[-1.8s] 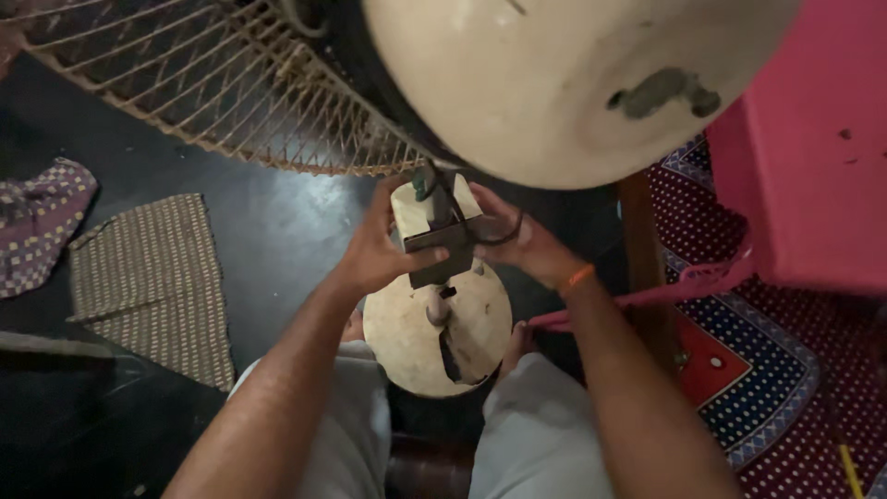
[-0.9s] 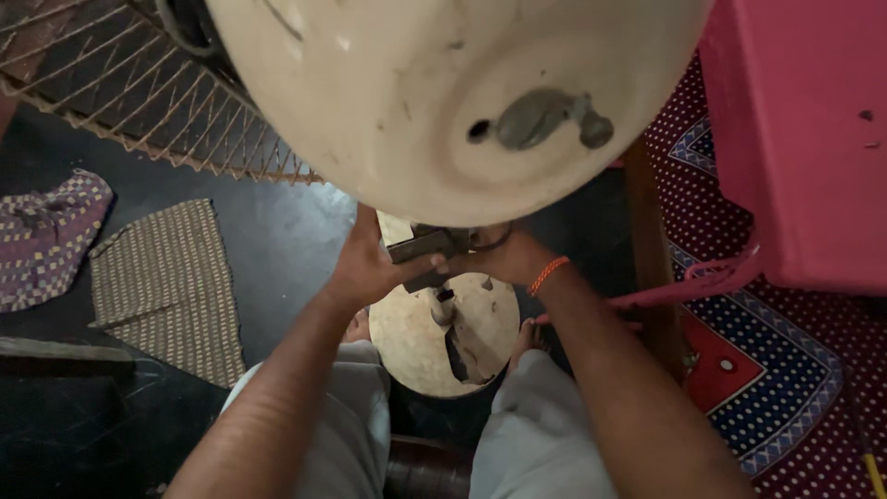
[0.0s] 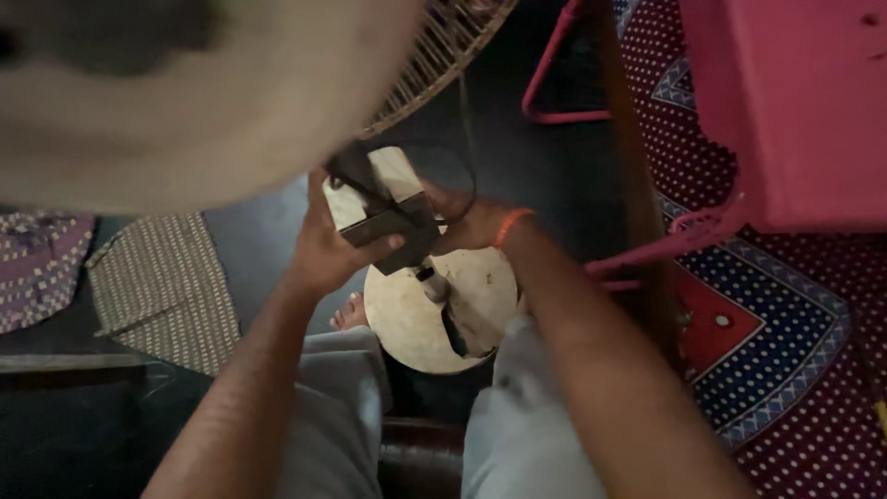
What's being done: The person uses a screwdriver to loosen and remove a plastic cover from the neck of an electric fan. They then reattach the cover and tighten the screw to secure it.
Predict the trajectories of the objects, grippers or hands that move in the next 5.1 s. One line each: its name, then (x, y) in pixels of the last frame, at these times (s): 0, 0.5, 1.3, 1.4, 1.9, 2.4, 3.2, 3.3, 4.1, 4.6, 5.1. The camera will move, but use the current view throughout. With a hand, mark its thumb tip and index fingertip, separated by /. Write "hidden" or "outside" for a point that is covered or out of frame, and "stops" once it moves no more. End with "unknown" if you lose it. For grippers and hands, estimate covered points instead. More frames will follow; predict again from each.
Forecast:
cream pedestal fan with wire guard: (340, 132) (365, 137) (549, 124) (555, 113) (545, 81) (534, 85) (578, 95) (576, 99) (581, 105) (562, 111) (494, 133)
cream plastic switch cover: (371, 190) (377, 198) (469, 226) (480, 223) (484, 203) (483, 195) (517, 205) (516, 208) (526, 206) (515, 196) (466, 207)
left hand: (398, 242)/(337, 159) (404, 233)/(348, 170) (383, 258)/(379, 175) (406, 259)/(386, 170) (443, 246)/(433, 208) (422, 257)/(407, 210) (445, 242)/(433, 206) (442, 242)/(433, 205) (470, 237)/(480, 175) (461, 219)/(465, 156) (428, 226)/(431, 194)
right hand: (427, 254)/(398, 174) (429, 249)/(405, 210) (525, 210)/(523, 178) (528, 205)/(529, 172) (492, 258)/(514, 204) (507, 241)/(508, 215) (552, 254)/(560, 207) (549, 255)/(558, 208) (540, 250)/(562, 211) (556, 203)/(596, 167) (499, 217)/(523, 170)

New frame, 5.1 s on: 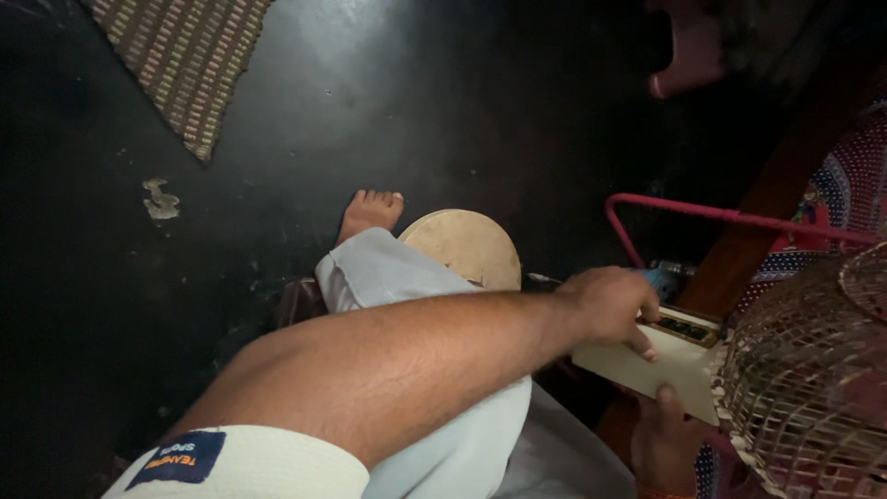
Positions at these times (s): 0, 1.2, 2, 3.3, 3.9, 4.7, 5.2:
cream pedestal fan with wire guard: (776, 388) (751, 370) (774, 293) (717, 285) (716, 284) (746, 315) (753, 307)
cream plastic switch cover: (654, 353) (625, 321) (653, 302) (638, 302) (614, 293) (640, 307) (644, 304)
left hand: (653, 364)/(651, 322) (641, 380)/(659, 285) (653, 359)/(675, 266) (650, 355)/(659, 274) (637, 351)/(648, 281) (671, 372)/(695, 286) (677, 373)/(691, 280)
right hand: (666, 387)/(690, 361) (601, 352)/(635, 335) (605, 337)/(642, 321) (619, 334)/(645, 273) (597, 320)/(600, 290) (615, 304)/(639, 275) (658, 322)/(632, 275)

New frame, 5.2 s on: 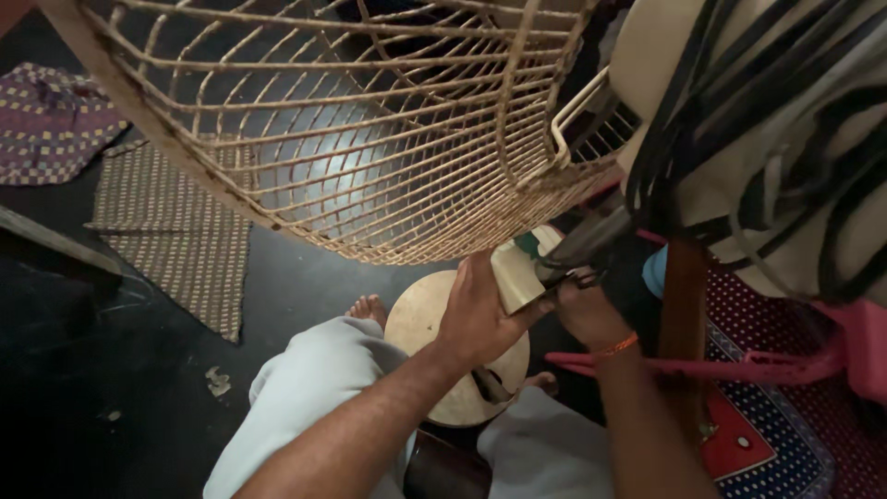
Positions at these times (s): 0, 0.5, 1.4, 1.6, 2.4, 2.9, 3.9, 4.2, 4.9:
cream pedestal fan with wire guard: (610, 215) (612, 199) (674, 252) (662, 219) (608, 197) (653, 177) (620, 171) (632, 173) (646, 219)
cream plastic switch cover: (523, 268) (523, 261) (543, 302) (545, 283) (551, 286) (554, 288) (536, 277) (550, 273) (529, 269)
left hand: (554, 306)/(502, 231) (552, 311)/(501, 222) (559, 309)/(572, 230) (560, 300)/(557, 222) (530, 304)/(527, 244) (509, 291)/(484, 212) (548, 288)/(531, 234) (552, 287)/(546, 241) (572, 341)/(525, 274)
right hand: (564, 273)/(539, 249) (563, 268)/(548, 245) (527, 318)/(578, 275) (523, 309)/(565, 264) (543, 324)/(576, 268) (568, 319)/(599, 266) (565, 308)/(580, 262) (557, 301)/(591, 251) (638, 257)/(610, 244)

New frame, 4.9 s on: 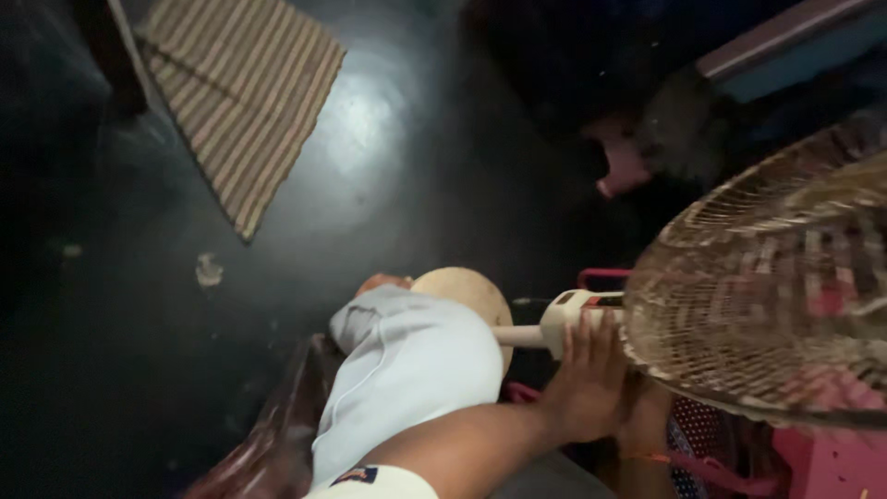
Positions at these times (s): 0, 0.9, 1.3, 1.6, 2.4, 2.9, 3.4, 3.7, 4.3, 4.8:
cream pedestal fan with wire guard: (707, 333) (700, 340) (727, 334) (733, 313) (682, 300) (689, 301) (712, 309) (717, 309) (727, 317) (713, 315)
cream plastic switch cover: (589, 322) (592, 333) (586, 325) (619, 326) (618, 331) (621, 330) (628, 327) (628, 325) (652, 336) (646, 343)
left hand: (630, 393)/(624, 328) (628, 383)/(627, 320) (622, 372)/(610, 314) (614, 369)/(614, 314) (631, 373)/(641, 307) (636, 374)/(653, 307) (644, 371)/(647, 296) (643, 369)/(648, 297) (642, 368)/(649, 304) (637, 371)/(657, 310)
right hand: (663, 352)/(638, 332) (683, 340)/(652, 327) (694, 350)/(660, 315) (651, 360)/(635, 337) (610, 357)/(618, 347) (612, 358)/(619, 348) (614, 356)/(622, 346) (611, 356)/(623, 346) outside (785, 487)/(787, 482)

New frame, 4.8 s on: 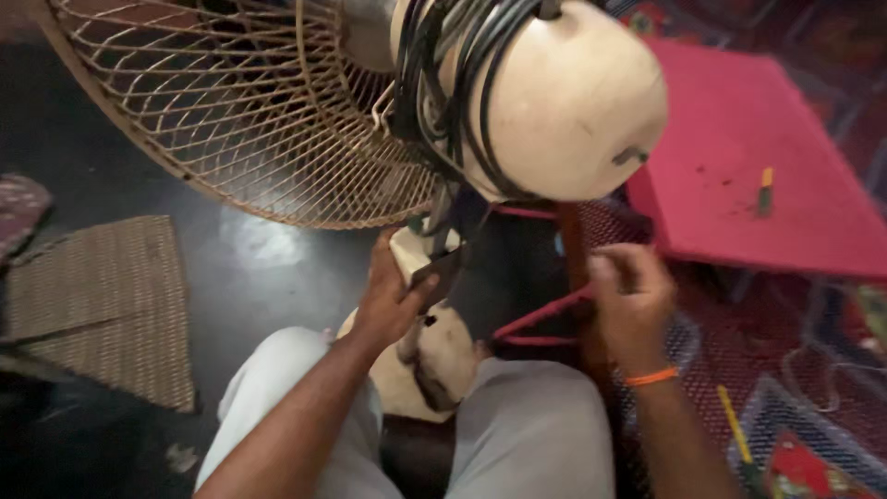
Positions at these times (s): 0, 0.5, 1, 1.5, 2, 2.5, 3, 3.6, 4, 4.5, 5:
cream pedestal fan with wire guard: (443, 187) (442, 199) (442, 198) (490, 183) (498, 217) (505, 224) (507, 221) (513, 219) (508, 214) (501, 199) (487, 190)
cream plastic switch cover: (417, 251) (428, 252) (418, 257) (422, 238) (416, 244) (428, 244) (437, 246) (440, 245) (422, 250) (425, 248) (415, 249)
left hand: (433, 276)/(399, 223) (422, 269)/(408, 228) (409, 246)/(414, 235) (420, 232)/(429, 229) (417, 223)/(433, 215) (429, 239)/(434, 221) (437, 240)/(448, 230) (435, 236)/(443, 230) (423, 238)/(420, 235) (424, 235)/(424, 219) (410, 242)/(425, 232)
right hand: (600, 263)/(603, 256) (456, 286)/(471, 281) (425, 309)/(453, 280) (401, 300)/(438, 260) (417, 315)/(455, 281) (432, 335)/(463, 320) (384, 374)/(393, 353) (443, 341)/(451, 333) (432, 317)/(472, 279) (422, 312)/(456, 271) (413, 307)/(461, 269)

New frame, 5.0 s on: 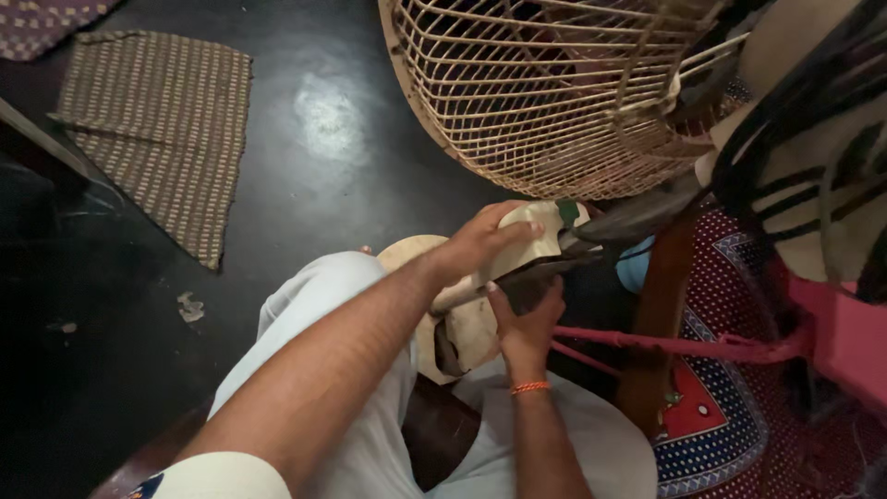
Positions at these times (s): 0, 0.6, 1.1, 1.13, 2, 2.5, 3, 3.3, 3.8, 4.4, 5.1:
cream pedestal fan with wire guard: (644, 208) (650, 206) (664, 222) (666, 223) (680, 236) (657, 207) (644, 195) (623, 195) (626, 198) (623, 186) (643, 185)
cream plastic switch cover: (534, 234) (540, 235) (550, 244) (551, 243) (562, 241) (552, 239) (554, 234) (548, 233) (553, 232) (552, 229) (560, 241)
left hand: (540, 228)/(547, 219) (538, 240)/(548, 204) (561, 263)/(561, 211) (562, 266)/(564, 210) (556, 295)/(582, 195) (547, 276)/(577, 186) (567, 271)/(552, 195) (563, 270)/(540, 195) (569, 273)/(556, 200) (587, 263)/(544, 198) (579, 286)/(559, 198)
right hand: (489, 288)/(551, 270) (498, 288)/(555, 268) (521, 289)/(556, 270) (521, 289)/(556, 270) (593, 314)/(590, 320) (592, 265)/(604, 208) (581, 269)/(577, 207) (578, 263)/(576, 208) (567, 268)/(571, 202) (564, 262)/(570, 203) (575, 272)/(579, 209)

